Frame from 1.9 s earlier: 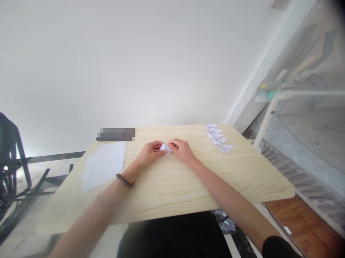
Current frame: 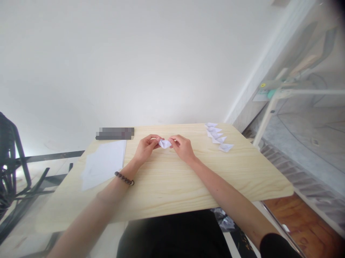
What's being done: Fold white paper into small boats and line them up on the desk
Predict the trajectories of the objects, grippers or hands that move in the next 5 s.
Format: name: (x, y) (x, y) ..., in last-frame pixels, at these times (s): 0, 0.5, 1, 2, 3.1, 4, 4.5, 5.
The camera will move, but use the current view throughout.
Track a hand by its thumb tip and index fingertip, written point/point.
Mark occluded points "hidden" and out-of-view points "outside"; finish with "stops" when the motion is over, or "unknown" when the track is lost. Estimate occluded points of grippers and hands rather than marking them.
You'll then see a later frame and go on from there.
small folded white paper boat: (165, 144) (165, 137) (165, 142) (165, 145) (166, 149) stops
left hand: (160, 139)/(161, 139) (154, 135)/(155, 137) (164, 148)/(165, 142) (163, 147)/(163, 145) (165, 151)/(168, 149) (165, 151)/(167, 151) (165, 151)/(166, 151) (163, 153)/(169, 153)
right hand: (171, 141)/(169, 141) (176, 136)/(174, 135) (174, 139)/(172, 139) (168, 146)/(169, 146) (169, 147)/(170, 147) stops

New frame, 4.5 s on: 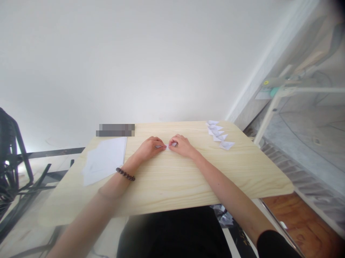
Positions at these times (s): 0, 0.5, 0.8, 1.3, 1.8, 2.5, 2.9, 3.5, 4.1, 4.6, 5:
right hand: (170, 147)/(170, 146) (170, 147)/(170, 146) (171, 147)/(169, 146) (173, 146)/(170, 146) (174, 145)/(170, 144) (177, 143)/(171, 142) (177, 142)/(172, 141) (173, 144)/(171, 143) (172, 145)/(170, 144) stops

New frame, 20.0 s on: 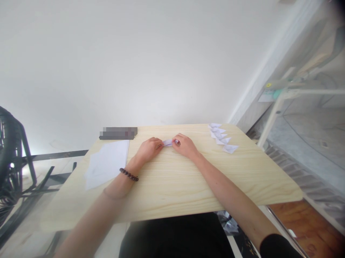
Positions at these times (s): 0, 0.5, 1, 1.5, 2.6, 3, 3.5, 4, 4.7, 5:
left hand: (164, 147)/(165, 147) (166, 149)/(167, 146) (167, 149)/(167, 145) (166, 149)/(166, 145) (158, 145)/(161, 145) (158, 141)/(160, 137) (160, 143)/(160, 140) (160, 144)/(162, 138) (163, 142)/(165, 140) (164, 143)/(164, 142)
right hand: (175, 143)/(173, 143) (172, 148)/(169, 145) (170, 148)/(168, 145) (169, 148)/(168, 145) (175, 144)/(171, 145) (174, 142)/(171, 140) (173, 142)/(171, 143) (174, 141)/(172, 141) (173, 144)/(172, 133) (172, 143)/(171, 134)

